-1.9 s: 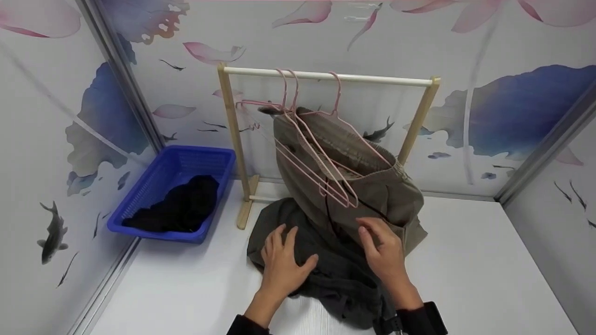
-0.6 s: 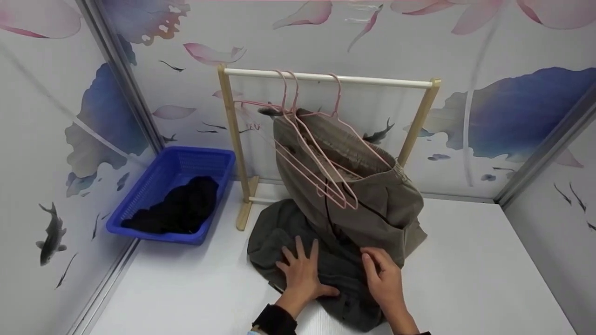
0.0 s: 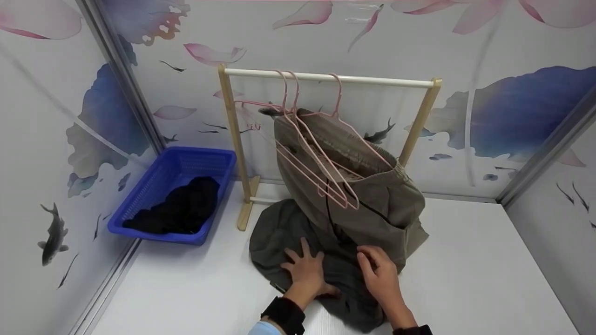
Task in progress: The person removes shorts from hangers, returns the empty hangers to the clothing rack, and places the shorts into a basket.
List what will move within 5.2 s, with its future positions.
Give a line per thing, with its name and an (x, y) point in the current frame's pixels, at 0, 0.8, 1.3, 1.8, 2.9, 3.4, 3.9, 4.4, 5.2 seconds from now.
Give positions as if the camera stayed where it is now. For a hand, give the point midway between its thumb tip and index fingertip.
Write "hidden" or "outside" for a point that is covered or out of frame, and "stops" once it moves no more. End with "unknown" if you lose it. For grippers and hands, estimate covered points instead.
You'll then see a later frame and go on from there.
dark grey shorts: (321, 263) (311, 262) (301, 264) (292, 257) (258, 223) (239, 198) (222, 175) (203, 151) (187, 172)
left hand: (333, 270) (315, 273) (293, 268) (276, 253) (237, 234) (216, 211) (197, 186) (180, 152) (165, 171)
right hand: (362, 251) (358, 254) (357, 258) (354, 260) (345, 257) stops

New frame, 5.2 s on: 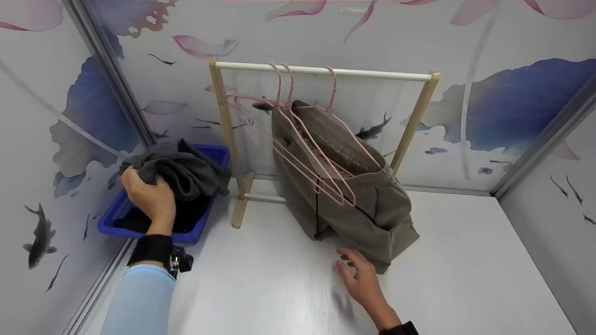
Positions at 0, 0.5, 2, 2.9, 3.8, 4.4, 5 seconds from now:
dark grey shorts: (179, 169) (184, 182) (175, 192) stops
left hand: (156, 169) (172, 187) (219, 212) (272, 223) (304, 227) (315, 220) (323, 215)
right hand: (341, 254) (340, 256) (350, 242) (362, 230) (374, 213) (383, 201) (396, 184)

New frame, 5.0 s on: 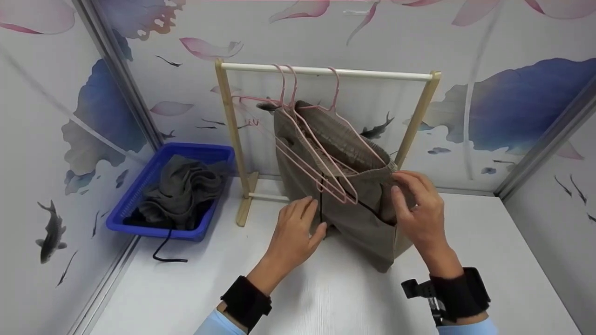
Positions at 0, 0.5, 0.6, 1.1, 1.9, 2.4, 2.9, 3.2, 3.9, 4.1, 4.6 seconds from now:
pink wire hanger: (341, 134) (341, 134) (340, 135) (340, 134) (342, 133) (344, 133) (349, 131) (351, 129) (356, 132) (357, 134) (358, 145)
left hand: (325, 212) (330, 213) (330, 213) (332, 214) (325, 213) (321, 211) (320, 211) (318, 211) (315, 212) stops
right hand: (397, 182) (397, 175) (394, 175) (385, 176) (395, 174) (401, 174) (410, 174) (414, 174) (418, 179) (419, 182) (419, 195)

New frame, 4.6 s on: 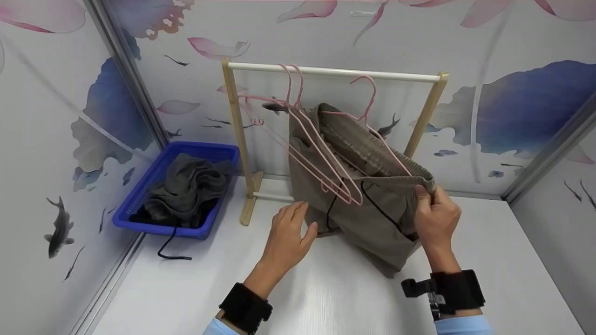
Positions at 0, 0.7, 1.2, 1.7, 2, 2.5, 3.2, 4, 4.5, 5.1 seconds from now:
khaki drawstring shorts: (361, 191) (359, 201) (358, 213) (356, 228) (354, 235) (351, 238) (345, 242) (342, 245) (336, 245) (333, 246)
pink wire hanger: (364, 146) (363, 164) (359, 179) (356, 198) (350, 210) (345, 222) (333, 235) (330, 240) (323, 240) (318, 241)
left hand: (316, 213) (314, 215) (314, 216) (312, 218) (310, 219) (304, 221) (297, 220) (292, 224) (287, 227) (282, 228)
right hand: (425, 197) (421, 212) (416, 226) (411, 242) (407, 251) (403, 261) (398, 267) (396, 267) (392, 264) (387, 261)

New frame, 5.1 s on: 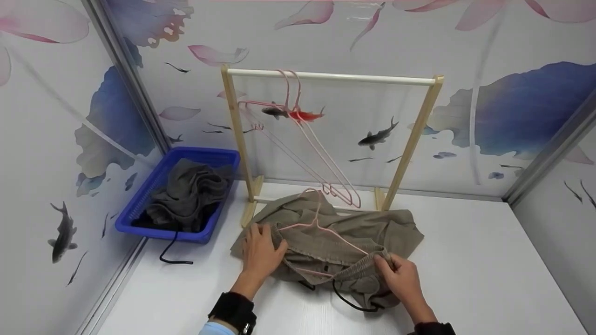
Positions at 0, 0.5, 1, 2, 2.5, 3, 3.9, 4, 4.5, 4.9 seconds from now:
pink wire hanger: (319, 244) (321, 246) (325, 249) (336, 250) (335, 252) (333, 252) (329, 250) (329, 250) (331, 249) (334, 244)
left hand: (283, 232) (288, 232) (291, 236) (311, 232) (314, 237) (303, 234) (276, 225) (275, 226) (279, 227) (281, 220)

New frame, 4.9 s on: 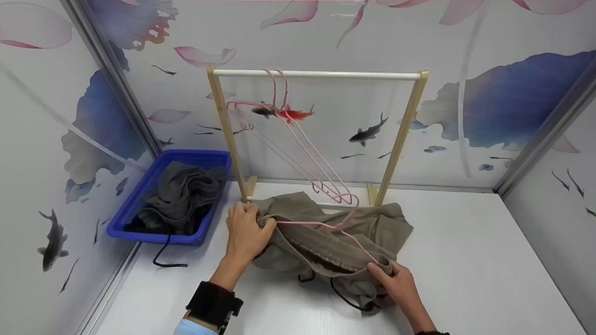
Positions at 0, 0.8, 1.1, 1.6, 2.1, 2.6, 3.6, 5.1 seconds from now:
left hand: (273, 220) (272, 220) (269, 216) (265, 211) (258, 210) (252, 206) (243, 214) (267, 224)

